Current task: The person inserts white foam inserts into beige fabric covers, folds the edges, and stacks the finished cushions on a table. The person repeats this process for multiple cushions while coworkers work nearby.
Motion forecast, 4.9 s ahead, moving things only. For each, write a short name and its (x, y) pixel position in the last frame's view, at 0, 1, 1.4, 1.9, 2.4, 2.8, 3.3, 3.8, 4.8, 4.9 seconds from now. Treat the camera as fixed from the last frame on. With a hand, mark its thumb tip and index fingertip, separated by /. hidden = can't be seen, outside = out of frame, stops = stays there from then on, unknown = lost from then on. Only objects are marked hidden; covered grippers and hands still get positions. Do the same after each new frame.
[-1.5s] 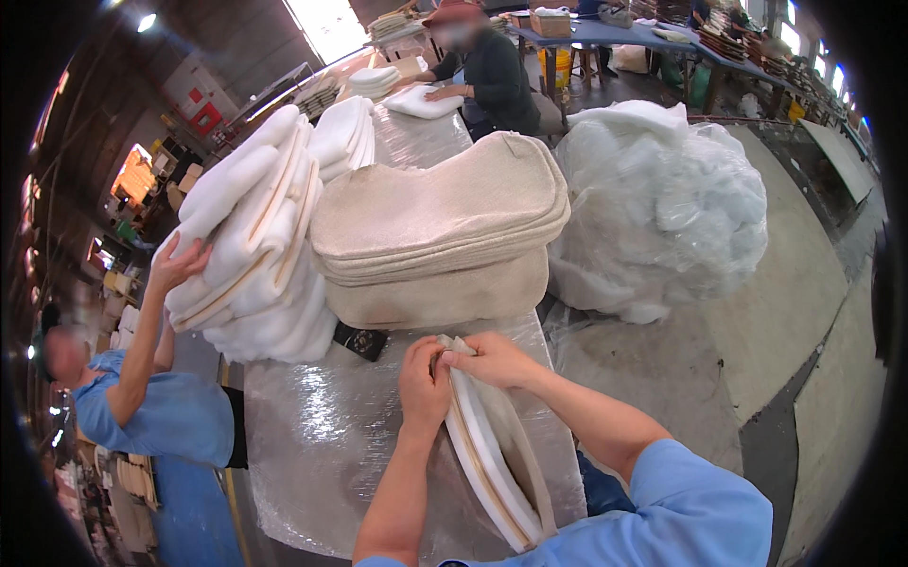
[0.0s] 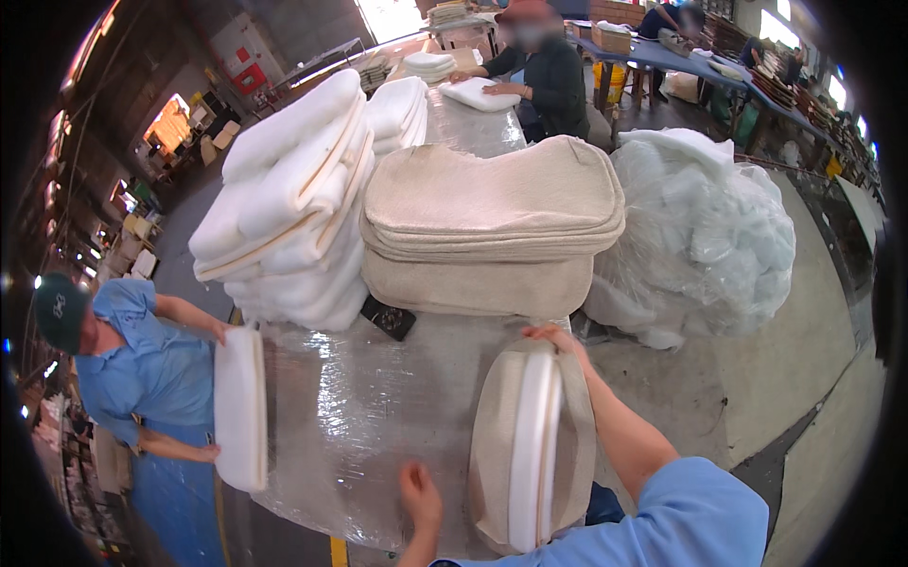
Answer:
beige fabric cushion cover with white foam insert: (532, 447) (508, 504) (521, 514) (534, 515) (538, 522) (536, 523) (522, 518) (528, 513) (537, 510) (537, 508)
left hand: (426, 468)/(422, 465) (380, 540)/(397, 529) (436, 548)/(437, 556) (445, 548)/(441, 561) (435, 539)/(440, 548) (485, 491)/(469, 481) (479, 486)/(472, 490) (478, 483)/(473, 491) (456, 544)/(450, 549) (453, 543)/(449, 549)
right hand: (543, 335)/(533, 338) (601, 423)/(584, 429) (580, 471)/(586, 448) (572, 456)/(594, 443) (576, 450)/(593, 437) (527, 466)/(516, 445) (528, 461)/(524, 457) (510, 450)/(516, 451) (570, 462)/(603, 453) (570, 459)/(603, 454)

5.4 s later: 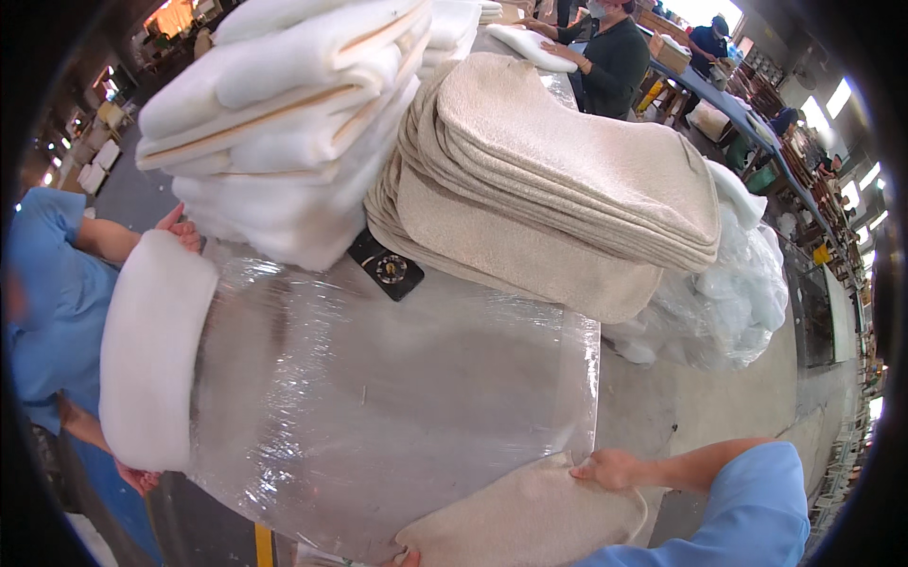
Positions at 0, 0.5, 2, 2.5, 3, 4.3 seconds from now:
beige fabric cushion cover with white foam insert: (522, 516) (511, 522) (512, 532) (502, 522) (538, 462) (514, 481)
left hand: (417, 546)/(406, 543) (456, 561)/(440, 536) (419, 565)/(420, 542) (377, 540)/(379, 526) (374, 350)/(395, 329) (492, 430)/(474, 382)
right hand: (570, 477)/(593, 472) (552, 548)/(534, 513) (567, 493)/(548, 477) (603, 472)/(589, 469) (576, 548)/(600, 505) (468, 344)/(466, 330)

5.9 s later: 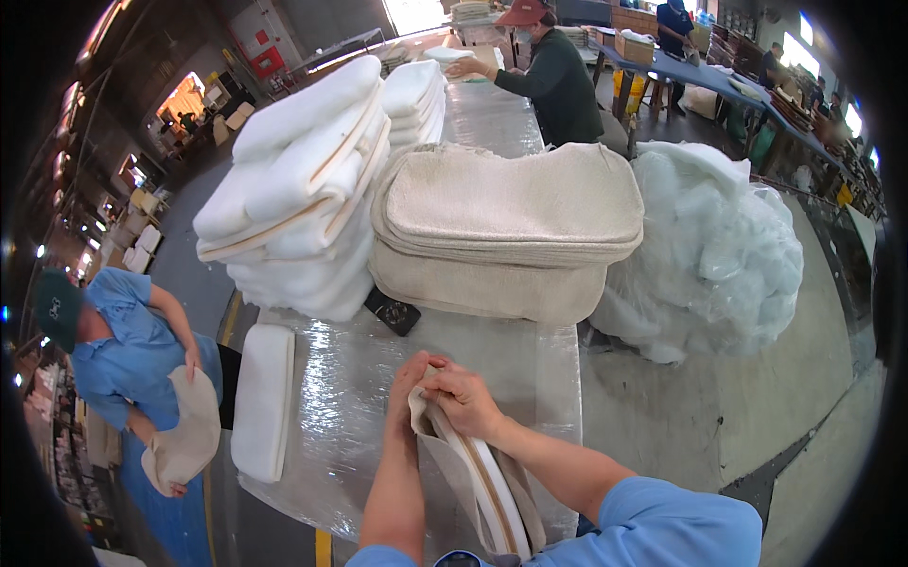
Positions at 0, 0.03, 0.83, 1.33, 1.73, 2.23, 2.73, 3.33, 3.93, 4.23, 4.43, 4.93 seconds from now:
beige fabric cushion cover with white foam insert: (482, 475) (479, 476) (483, 448) (452, 465) (475, 489) (465, 487) (487, 493) (542, 525) (490, 499) (499, 471) (522, 486) (515, 481)
left hand: (415, 349)/(433, 358) (415, 354)/(432, 362) (479, 533)/(501, 537) (395, 524)/(400, 513) (380, 514)/(376, 504) (351, 534)/(365, 524) (385, 562)/(391, 546) (473, 565)/(477, 563) outside/(394, 538) outside/(397, 547) outside/(403, 548) outside/(415, 561)
right hand: (421, 387)/(413, 383) (421, 393)/(413, 388) (452, 306)/(431, 321) (508, 340)/(482, 343) (567, 422)/(563, 409) (572, 383)/(552, 393) (574, 403)/(555, 413) (583, 475)/(594, 460) (586, 373)/(560, 392) (602, 341)/(557, 351) (620, 325)/(570, 334) (594, 324)/(562, 343)

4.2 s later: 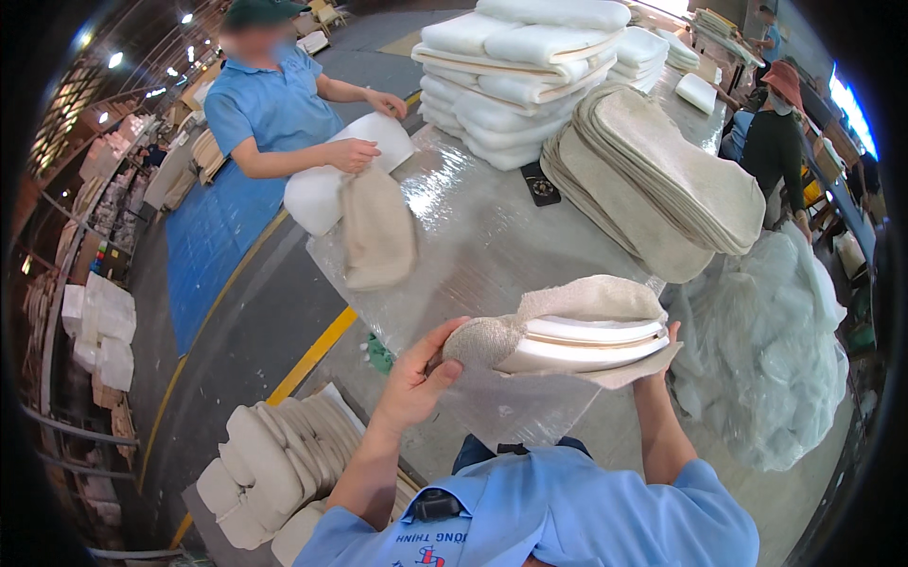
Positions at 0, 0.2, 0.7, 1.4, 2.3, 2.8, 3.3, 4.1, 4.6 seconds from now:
beige fabric cushion cover with white foam insert: (560, 337) (569, 360) (565, 355) (561, 331) (551, 331) (556, 334) (563, 320) stops
left hand: (459, 366)/(461, 323) (457, 364)/(467, 325) (427, 390)/(440, 366) (521, 436)/(516, 409) (532, 443)/(530, 419) (558, 244)/(556, 236) (563, 230)/(557, 236) (551, 194)/(559, 208) (574, 218)/(577, 236)
right hand: (679, 321)/(645, 304) (698, 319)/(662, 297) (684, 299)/(655, 295) (608, 219)/(588, 225) (575, 233)/(574, 226) (575, 228)/(577, 227) (571, 238)/(573, 234) (551, 244)/(550, 240) (552, 256)/(553, 251)

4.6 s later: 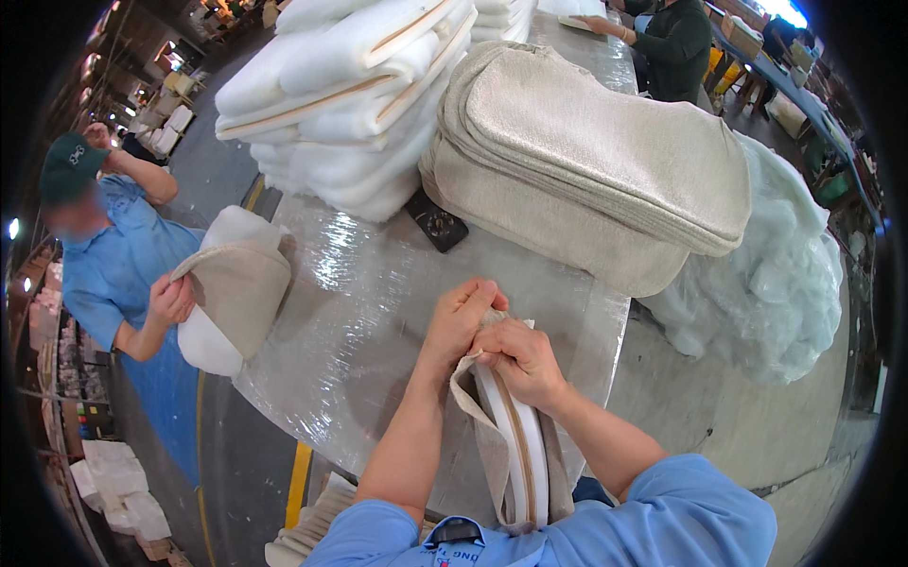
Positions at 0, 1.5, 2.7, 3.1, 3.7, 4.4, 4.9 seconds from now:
beige fabric cushion cover with white foam insert: (511, 428) (523, 409) (522, 397) (532, 397) (530, 392) (531, 396) (528, 439)
left hand: (488, 281)/(502, 297) (480, 297)/(492, 272) (488, 321)/(480, 294) (479, 310)/(489, 310) (496, 322)/(496, 326) (480, 285)/(517, 268) (451, 335)/(471, 250)
right hand: (478, 354)/(475, 348) (490, 265)/(467, 248) (509, 311)/(495, 280) (501, 307)/(504, 304) (507, 320)/(499, 311) (561, 339)/(540, 331) (617, 342)/(555, 343)

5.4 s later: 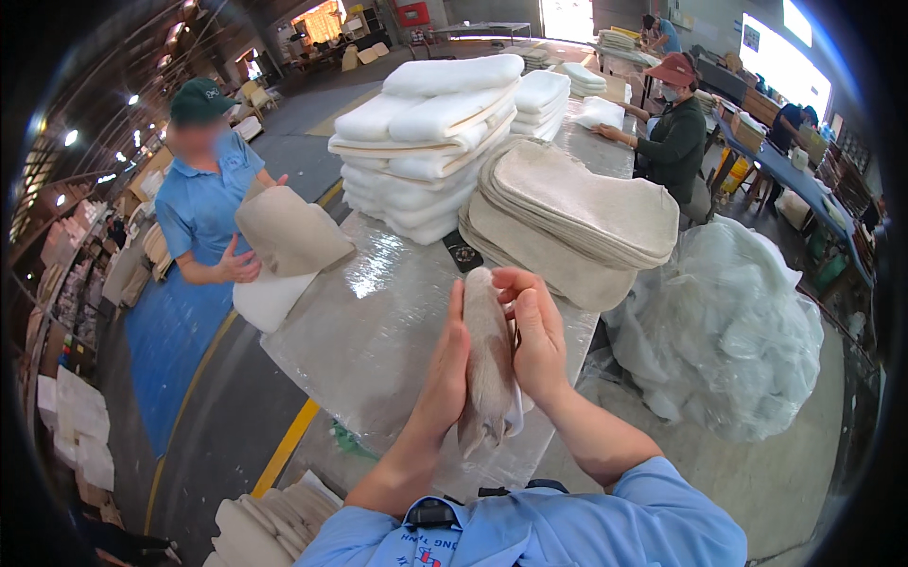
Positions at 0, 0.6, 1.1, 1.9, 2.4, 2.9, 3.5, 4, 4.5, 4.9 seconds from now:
beige fabric cushion cover with white foam insert: (487, 361) (457, 381) (456, 402) (472, 393) (484, 396) (438, 406) (439, 426) (422, 435) (470, 421) (468, 445)
left hand: (475, 339)/(458, 290) (468, 393)/(431, 354) (466, 414)/(445, 392) (485, 409)/(458, 374) (468, 415)/(451, 384) (384, 402)/(368, 370) (343, 371)/(366, 342) (351, 400)/(358, 344) (415, 366)/(448, 364) (430, 399)/(461, 386)
right hand: (525, 291)/(497, 275) (463, 364)/(448, 334) (444, 386)/(467, 358) (465, 366)/(479, 359) (488, 332)/(478, 351) (512, 427)/(508, 388) (496, 424)/(459, 360) (434, 396)/(404, 334) (462, 337)/(442, 347) (467, 375)/(457, 369)

